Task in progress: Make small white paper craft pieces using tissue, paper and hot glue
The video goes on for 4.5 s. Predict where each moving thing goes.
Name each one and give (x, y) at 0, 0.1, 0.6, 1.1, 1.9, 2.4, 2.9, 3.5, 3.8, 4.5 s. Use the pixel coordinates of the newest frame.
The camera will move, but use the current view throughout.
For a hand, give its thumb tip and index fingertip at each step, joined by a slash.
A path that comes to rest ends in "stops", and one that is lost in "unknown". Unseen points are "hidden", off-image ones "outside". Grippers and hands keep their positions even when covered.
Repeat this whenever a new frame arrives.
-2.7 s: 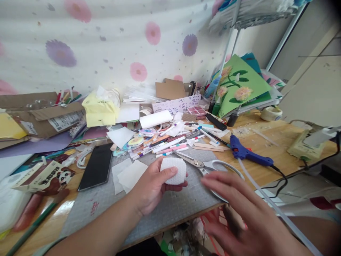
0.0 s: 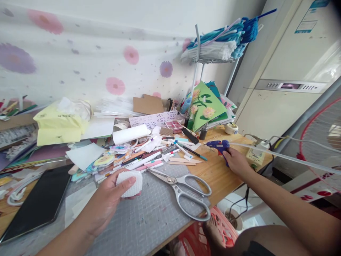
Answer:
white rounded-square tissue pad: (130, 183) (130, 184) (131, 184) (130, 184) (131, 184) (131, 185) (131, 184) (131, 185) (130, 185) (149, 199)
blue hot glue gun: (220, 146) (220, 146) (220, 146) (222, 146) (225, 146) (226, 147) (228, 148) (230, 150) (231, 153) (219, 157)
left hand: (140, 176)/(138, 174) (140, 176)/(139, 175) (138, 177)/(138, 176) (137, 176)/(138, 175) (137, 177)/(138, 175) (138, 177)/(138, 176) (137, 177)/(138, 176) (138, 178)/(139, 176) (138, 178)/(139, 176) (157, 209)/(151, 201)
right hand: (220, 153)/(220, 149) (220, 153)/(221, 149) (221, 153)/(221, 149) (223, 153)/(224, 150) (226, 154)/(227, 152) (228, 159)/(225, 155) unknown

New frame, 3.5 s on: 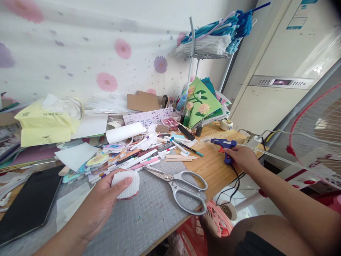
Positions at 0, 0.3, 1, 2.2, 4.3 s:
white rounded-square tissue pad: (126, 183) (125, 184) (144, 197) (140, 202) (136, 205)
blue hot glue gun: (225, 145) (226, 148) (214, 152) (223, 147) (188, 151)
white textured tissue sheet: (76, 206) (76, 206) (76, 206) (76, 206) (70, 186)
white tissue squares: (66, 202) (66, 202) (66, 202) (66, 202) (96, 195)
left hand: (133, 176)/(134, 174) (133, 176)/(134, 174) (153, 207)/(147, 199) (137, 191)/(138, 189) (83, 183)/(96, 177)
right hand: (228, 154)/(229, 152) (228, 153)/(231, 155) (153, 202)/(153, 195) (228, 153)/(234, 164) (175, 176)/(174, 170)

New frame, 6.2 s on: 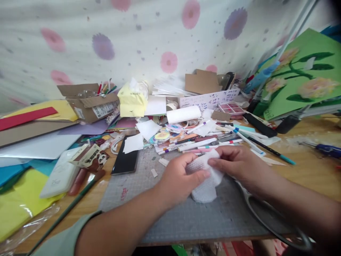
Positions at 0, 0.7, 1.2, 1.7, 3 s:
white textured tissue sheet: (206, 169) (210, 153) (212, 152) (212, 153) (205, 161)
left hand: (210, 172)/(206, 167) (203, 166)/(205, 158) (202, 169)/(201, 167) (200, 166)/(197, 167) (209, 170)/(197, 149)
right hand: (207, 162)/(209, 167) (226, 167)/(219, 157) (227, 166)/(235, 165) (224, 166)/(236, 165) (205, 168)/(215, 171)

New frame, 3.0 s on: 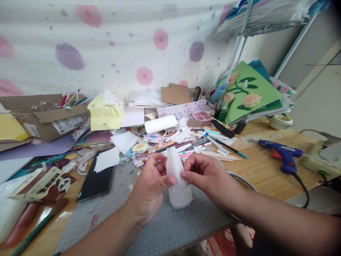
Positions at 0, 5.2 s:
white textured tissue sheet: (175, 169) (165, 175)
left hand: (179, 176)/(171, 158) (170, 166)/(173, 153)

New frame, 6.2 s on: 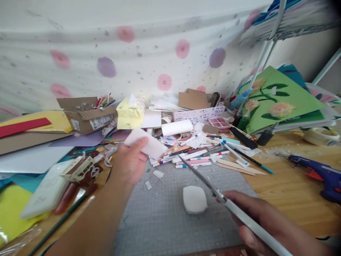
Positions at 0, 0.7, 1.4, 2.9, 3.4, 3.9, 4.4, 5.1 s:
white rounded-square tissue pad: (194, 199) (194, 199) (194, 199) (194, 199) (194, 199) (194, 199) (198, 202) (208, 206)
large silver scissors: (224, 200) (247, 179) stops
white textured tissue sheet: (145, 143) (114, 163) (120, 164) stops
narrow white tissue strip: hidden hidden (208, 186) (205, 179) (205, 177) (208, 179) (225, 180) (212, 171)
left hand: (151, 141)/(150, 137) (118, 151)/(114, 148) (212, 195)/(210, 182) (196, 183)/(191, 189) (190, 179)/(186, 185) (196, 185)/(192, 183) (200, 206)/(193, 194) (210, 211)/(212, 205)
right hand: (234, 229)/(213, 198) (264, 191)/(244, 173) (214, 187)/(201, 172) (219, 176)/(221, 176) (222, 176)/(221, 174) (229, 176)/(228, 177) (245, 181)/(241, 181) (234, 179)/(230, 174)

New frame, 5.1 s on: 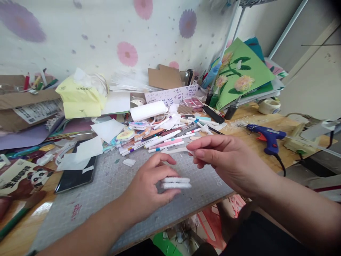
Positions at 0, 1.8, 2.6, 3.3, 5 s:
white rounded-square tissue pad: (176, 183) (162, 163) (160, 160) (161, 161) (162, 165)
blue hot glue gun: (268, 134) hidden (222, 160) (226, 173) (219, 173)
narrow white tissue strip: (178, 150) (162, 149) stops
left hand: (177, 188)/(179, 182) (165, 166)/(166, 157) (162, 163)/(162, 154) (162, 165)/(164, 156) (164, 168)/(164, 158)

